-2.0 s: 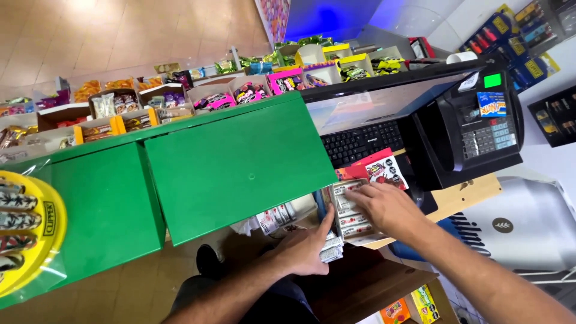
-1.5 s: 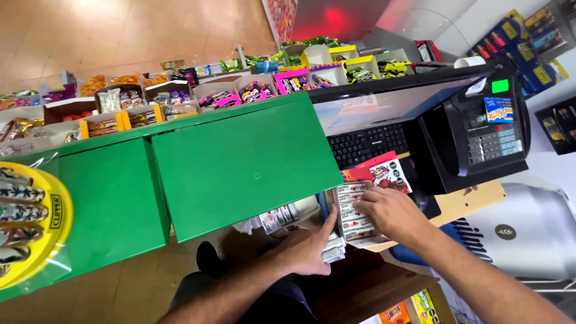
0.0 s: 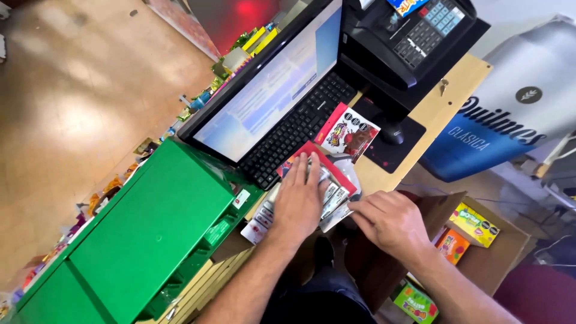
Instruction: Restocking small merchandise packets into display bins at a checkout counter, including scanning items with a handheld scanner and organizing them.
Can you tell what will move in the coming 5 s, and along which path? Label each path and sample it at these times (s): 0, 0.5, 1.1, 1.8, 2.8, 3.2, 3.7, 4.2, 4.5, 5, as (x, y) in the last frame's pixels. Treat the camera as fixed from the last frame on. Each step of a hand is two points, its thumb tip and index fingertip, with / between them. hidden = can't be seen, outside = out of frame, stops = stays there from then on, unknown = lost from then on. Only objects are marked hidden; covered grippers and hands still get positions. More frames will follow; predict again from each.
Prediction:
open display box full of white candy packs: (328, 198) (326, 198) (324, 198) (321, 195) (316, 193) (317, 192) (317, 194) stops
white wrapped candy pack: hidden hidden hidden (294, 166) (294, 165) (292, 182) (297, 192) (292, 188) (295, 185) (279, 189)
left hand: (327, 183)/(316, 156) (327, 178)/(317, 149) (320, 185)/(323, 171) (296, 174)/(291, 138) (303, 174)/(300, 165) (300, 185)/(296, 176) (297, 192)/(299, 187) (294, 190)/(293, 181) (293, 191)/(293, 180) (297, 196)/(287, 180)
right hand: (351, 211)/(353, 211) (347, 217)/(350, 211) (347, 220)/(339, 208) (343, 220)/(335, 209) (326, 222)/(314, 183) (327, 221)/(315, 182) (328, 220)/(312, 180) (341, 213)/(311, 181) (316, 180)/(305, 170) (304, 180)/(304, 174)

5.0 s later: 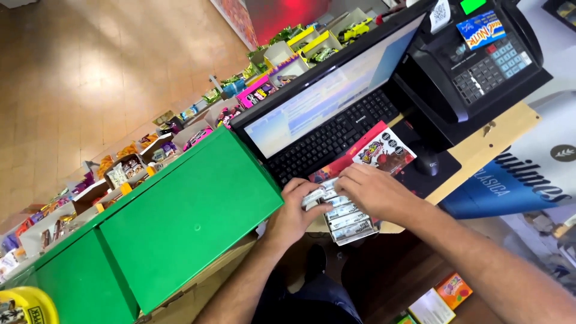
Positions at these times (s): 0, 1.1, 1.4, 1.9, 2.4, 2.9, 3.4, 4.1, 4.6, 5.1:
white wrapped candy pack: (312, 197) (319, 195) (319, 192) (331, 199) (318, 200) (310, 197) (311, 199) (352, 236) (328, 220) (325, 203)
white wrapped candy pack: (332, 188) (341, 185) (344, 181) (347, 193) (350, 190) (346, 191) (348, 196) (357, 224) (340, 195) (344, 201)
left hand: (330, 208)/(322, 189) (333, 199)/(328, 183) (341, 196)/(337, 182) (342, 203)/(341, 186) (343, 204)/(337, 188) (327, 190)/(332, 186) (322, 189)/(331, 205) (369, 237)/(376, 237) (345, 221)/(341, 203) (332, 207)/(332, 193)
right hand: (340, 194)/(340, 187) (350, 193)/(342, 184) (345, 196)/(335, 183) (353, 198)/(345, 178) (365, 189)/(357, 175) (365, 181)/(356, 182) (363, 173)/(349, 183) (334, 183)/(376, 201) (343, 170)/(356, 191) (364, 202)/(361, 198)

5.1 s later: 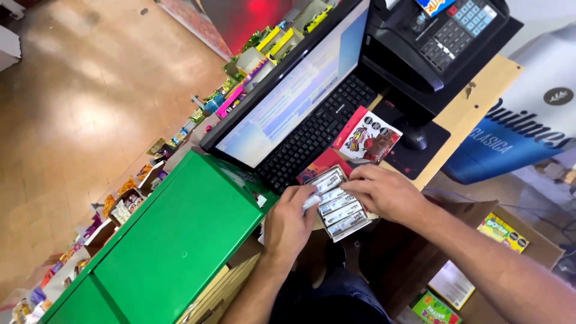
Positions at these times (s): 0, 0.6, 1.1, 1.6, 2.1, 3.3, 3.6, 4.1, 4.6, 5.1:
open display box full of white candy packs: (337, 204) (337, 204) (337, 204) (337, 203) (331, 198) outside outside hidden hidden hidden
white wrapped candy pack: (311, 202) (320, 204) (320, 213) (307, 212) (303, 226) hidden hidden outside outside hidden
left hand: (317, 204)/(315, 191) (321, 207)/(326, 199) (316, 212)/(325, 194) (313, 216)/(310, 186) (313, 218)/(302, 199) outside outside outside outside outside
right hand: (348, 192)/(345, 189) (344, 189)/(340, 185) (338, 194)/(335, 188) (341, 188)/(333, 171) (345, 196)/(340, 182) outside outside outside outside (297, 236)/(300, 234)

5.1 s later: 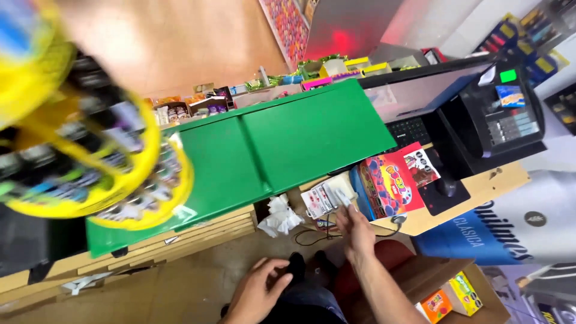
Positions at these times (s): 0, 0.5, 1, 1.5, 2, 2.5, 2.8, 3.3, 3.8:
small white cardboard candy carton: (329, 194) (327, 194) (328, 201) (319, 223) (250, 323) outside outside outside outside
bunch of white and red candy packs: (322, 199) (323, 198) (323, 206) (314, 221) (253, 323) (244, 317) (241, 223) (248, 212) (241, 217)
left hand: (288, 276)/(287, 265) (315, 193)/(303, 204) (320, 208)/(313, 210) (313, 235)/(305, 223) outside outside outside outside outside
right hand: (349, 209)/(348, 210) (323, 203)/(342, 181) (324, 215)/(337, 185) (310, 241)/(312, 211) outside outside/(223, 310) (225, 241)/(227, 199) (230, 220)/(234, 191) (227, 230)/(238, 191)

